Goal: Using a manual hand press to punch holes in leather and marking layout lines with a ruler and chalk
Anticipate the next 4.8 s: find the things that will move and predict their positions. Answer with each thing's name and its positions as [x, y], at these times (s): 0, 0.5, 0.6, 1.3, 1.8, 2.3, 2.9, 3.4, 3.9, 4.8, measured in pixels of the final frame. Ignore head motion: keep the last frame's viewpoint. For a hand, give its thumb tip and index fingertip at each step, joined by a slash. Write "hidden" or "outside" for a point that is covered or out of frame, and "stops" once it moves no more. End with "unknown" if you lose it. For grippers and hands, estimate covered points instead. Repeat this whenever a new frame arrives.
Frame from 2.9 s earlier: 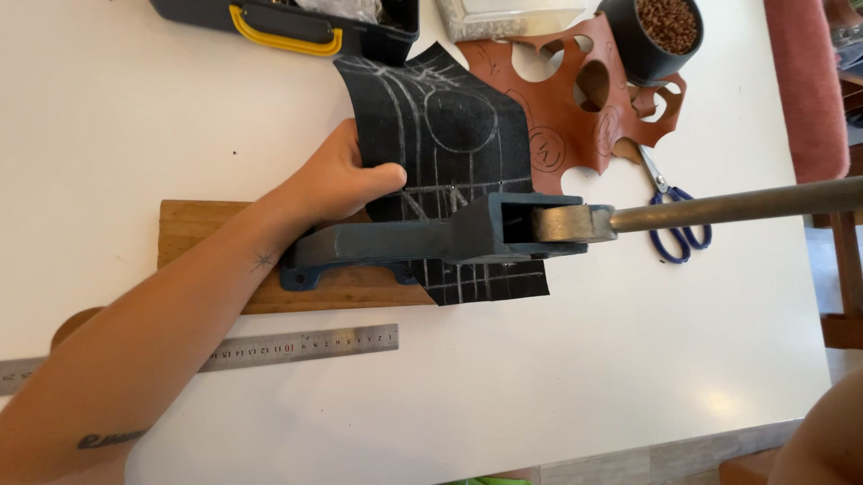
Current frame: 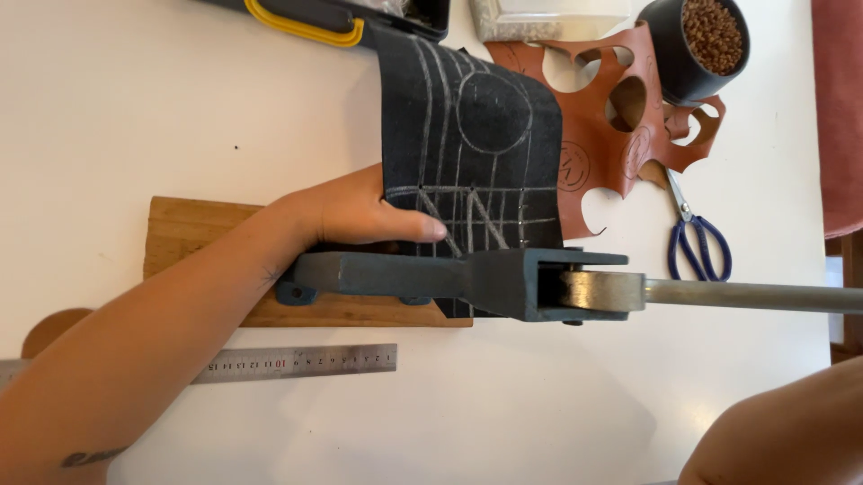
black leather piece with chalk lines: [469, 175] [470, 173] [464, 173] outside outside [432, 431] [484, 439] [477, 441] [470, 420] outside
left hand: [441, 230]/[454, 192] [437, 229]/[443, 198] [439, 228]/[447, 190] [383, 106]/[372, 47] [58, 402]/outside outside outside outside outside outside/[523, 442]

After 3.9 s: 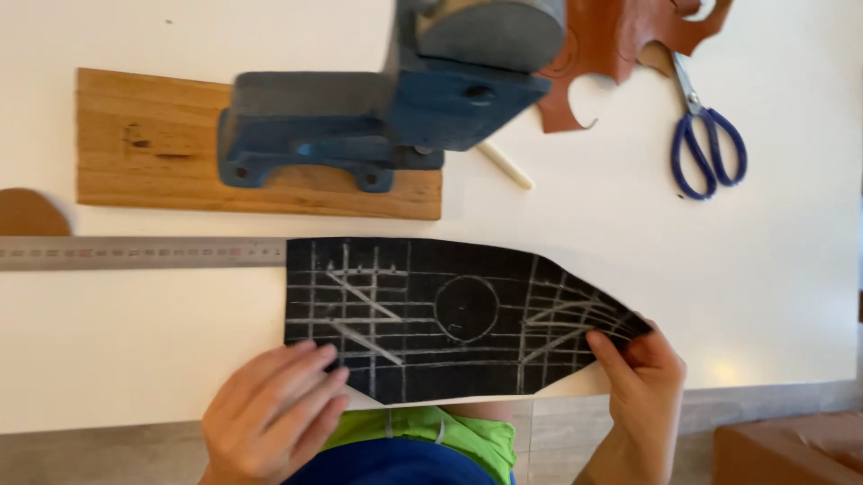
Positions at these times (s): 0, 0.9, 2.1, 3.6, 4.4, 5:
black leather piece with chalk lines: [462, 318] [659, 358] [455, 305] [448, 305] [453, 314] [495, 350]
left hand: [347, 391]/[343, 370] [479, 314]/[488, 277] [286, 319]/[308, 312] [330, 373]/[300, 315] [274, 350]/[309, 337] [341, 334]/[326, 311]
right hand: [591, 336]/[605, 316] [783, 386]/[820, 360] [623, 325]/[586, 323] [538, 384]/[596, 306] [545, 395]/[558, 346] [634, 289]/[672, 241]

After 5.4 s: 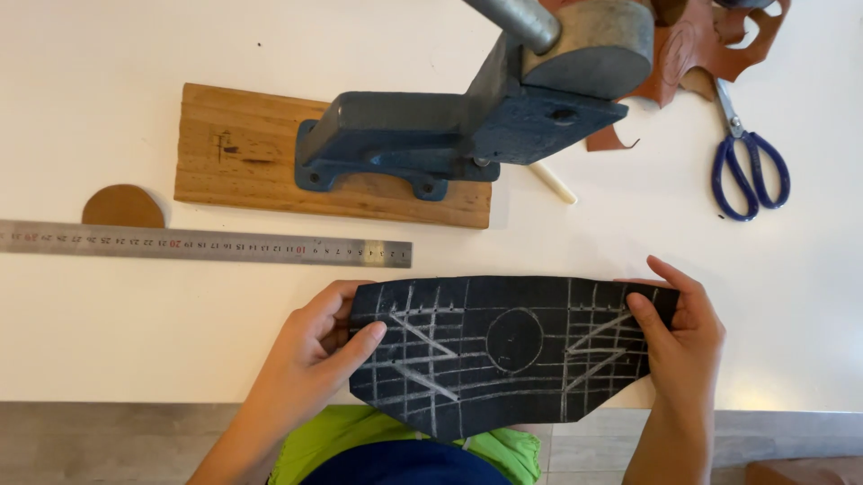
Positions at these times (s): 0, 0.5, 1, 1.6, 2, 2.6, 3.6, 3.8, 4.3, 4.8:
black leather piece with chalk lines: [512, 350] [514, 359] [512, 362] [514, 364] [513, 355] [535, 333] [527, 330] [528, 332] [539, 323] [575, 333]
left hand: [379, 330]/[390, 301] [378, 342]/[391, 314] [380, 349]/[391, 321] [381, 350]/[395, 324] [389, 340]/[383, 345] [423, 342]/[438, 322] [411, 339]/[415, 333] [409, 334]/[412, 327] [413, 317]/[408, 317] [445, 312]/[435, 310]
right hand: [631, 298]/[650, 265] [637, 301]/[655, 268] [634, 300]/[652, 268] [631, 299]/[648, 268] [630, 297]/[651, 268] [435, 349]/[441, 334] [441, 325]/[443, 334] [440, 318]/[448, 334] [444, 300]/[448, 278] [474, 299]/[468, 286]

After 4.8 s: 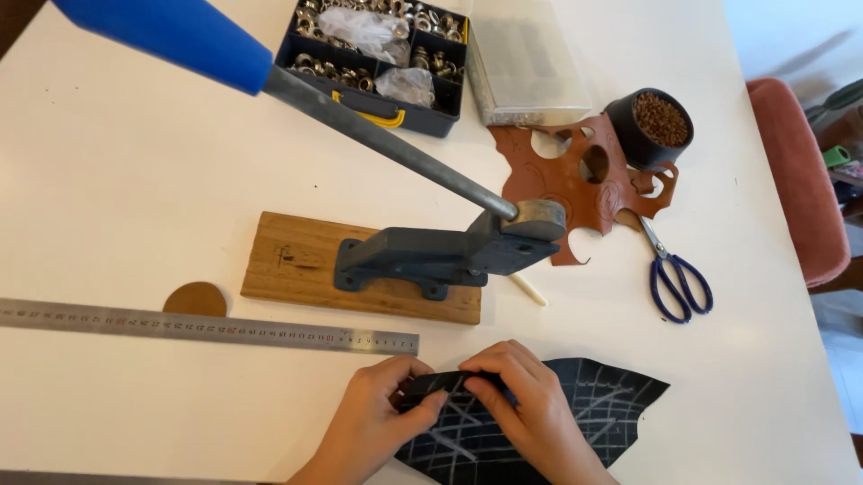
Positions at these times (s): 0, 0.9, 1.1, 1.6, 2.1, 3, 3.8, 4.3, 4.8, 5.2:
black leather piece with chalk lines: [553, 418] [507, 433] [518, 437] [517, 429] [515, 430] [503, 422] stops
blue hand press on wooden base: [411, 259] [411, 259] [411, 259] [411, 259] [411, 259] [411, 259] [405, 254] [384, 202] [394, 204] [394, 204]
white chalk stick: [529, 288] [529, 288] [529, 288] [529, 288] [529, 288] [529, 288] [518, 279] [544, 267] [544, 265] [536, 267]
left hand: [442, 393]/[434, 392] [431, 428]/[444, 422] [381, 368]/[410, 395] [411, 382]/[425, 403] [424, 392]/[430, 400] [305, 350]/[304, 358] [419, 272]/[394, 215] [396, 207]/[365, 171] [330, 246]/[294, 212] [229, 345]/[213, 299]
right hand: [468, 378]/[463, 367] [451, 395]/[442, 382] [468, 381]/[462, 372] [465, 373]/[460, 363] [460, 377]/[455, 367] [438, 384]/[432, 349] [524, 280]/[528, 277] [548, 270]/[550, 266] stops

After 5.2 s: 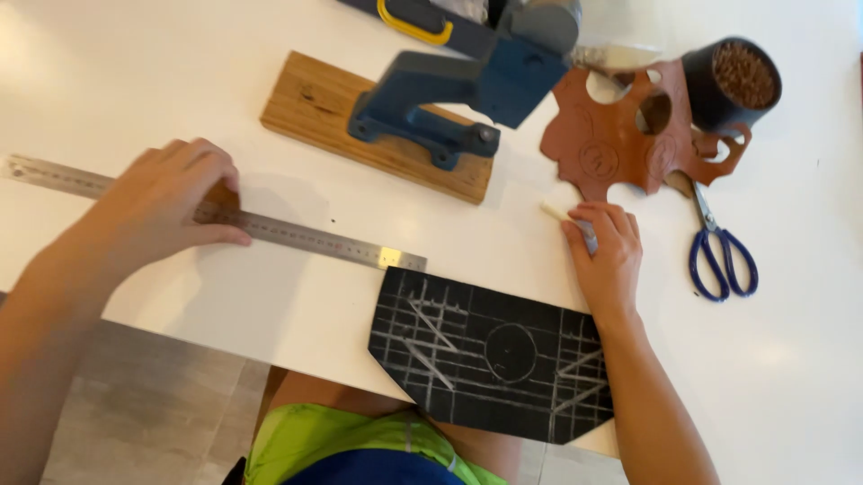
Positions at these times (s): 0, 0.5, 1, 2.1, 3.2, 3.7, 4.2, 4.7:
black leather piece with chalk lines: [504, 358] [504, 358] [504, 358] [553, 341] [558, 340] [558, 340] [529, 341] [526, 337]
steel ruler: [202, 213] [197, 184] [213, 257] [601, 476] [687, 480] [743, 371] [606, 426] [582, 373]
white chalk stick: [564, 218] [564, 218] [574, 233] stops
left hand: [242, 244]/[232, 197] [240, 197]/[234, 197] [317, 339]/[342, 335] [455, 409]/[476, 401] [537, 481]/[520, 480] [483, 480]/[511, 450] [429, 411]/[446, 391] [413, 404]/[438, 390]
right hand: [571, 219]/[574, 213] [570, 222]/[573, 211] [509, 401]/[516, 354] outside/[615, 460] [841, 466]/[805, 471] outside/[702, 458] [615, 447]/[631, 415] [599, 402]/[612, 374]

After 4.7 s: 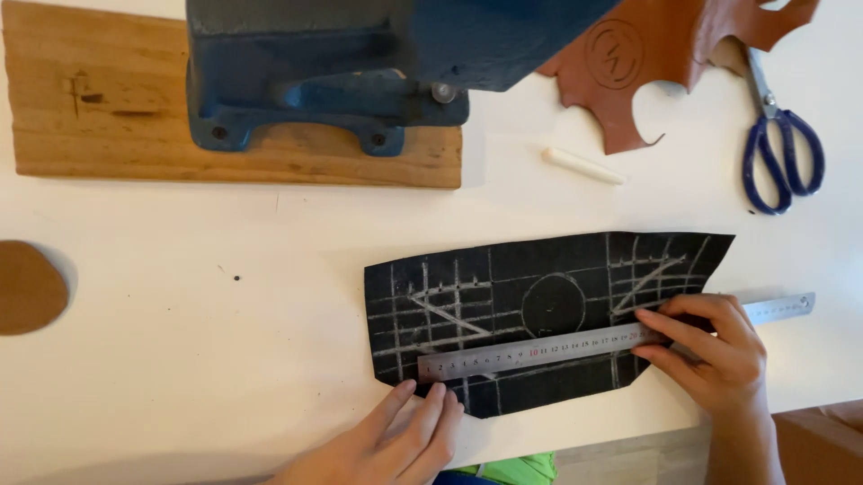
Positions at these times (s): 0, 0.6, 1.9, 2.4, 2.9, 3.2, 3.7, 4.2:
steel ruler: [623, 337] [615, 336] [668, 320] [686, 306] [714, 278] [722, 273] stops
white chalk stick: [583, 167] [583, 167] [583, 167] [583, 167] [583, 167] [583, 167] [523, 290] [511, 304]
left hand: [430, 443]/[454, 407] [435, 426]/[457, 408] [444, 431]/[450, 415] [439, 421]/[421, 420] [443, 440]/[425, 433] [445, 433]/[423, 430] [450, 423]/[455, 388] [453, 431]/[465, 398]
right hand: [635, 342]/[645, 309] [641, 337]/[648, 312] [712, 318]/[704, 311] [623, 330]/[640, 297] [693, 283]/[708, 256] [610, 189]/[624, 159] [532, 295]/[517, 264] [511, 307]/[499, 288]

